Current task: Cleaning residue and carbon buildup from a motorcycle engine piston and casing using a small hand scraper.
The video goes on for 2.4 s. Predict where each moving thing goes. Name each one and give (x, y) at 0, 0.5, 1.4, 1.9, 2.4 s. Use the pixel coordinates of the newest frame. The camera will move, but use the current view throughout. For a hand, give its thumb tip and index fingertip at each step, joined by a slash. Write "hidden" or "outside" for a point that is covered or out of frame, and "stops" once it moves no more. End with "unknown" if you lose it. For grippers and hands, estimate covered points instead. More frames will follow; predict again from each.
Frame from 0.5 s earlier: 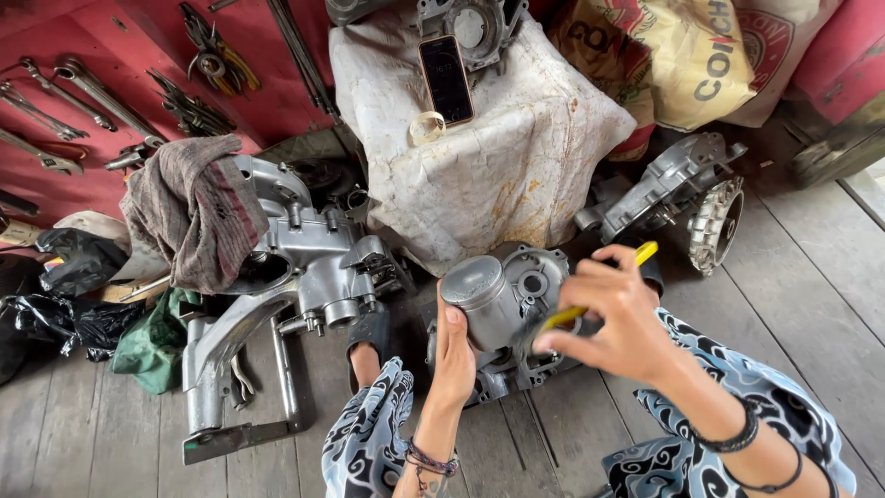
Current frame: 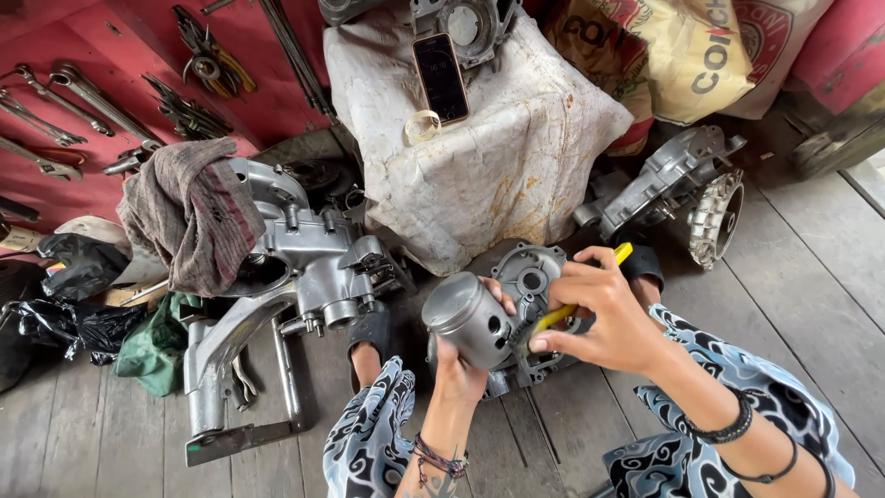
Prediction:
silver metal piston: (470, 321) (472, 322) (483, 329) (494, 303) (494, 309)
small yellow-handled scraper brush: (567, 308) (560, 322) (585, 287) (579, 294) (588, 295)
left hand: (435, 354)/(485, 284) (452, 341)/(490, 288) (447, 339)/(498, 287) (454, 308)/(499, 264) (461, 324)/(501, 268)
right hand: (523, 347)/(563, 324) (521, 365)/(560, 337) (538, 308)/(579, 304) (548, 283)/(577, 301) (560, 282)/(580, 301)

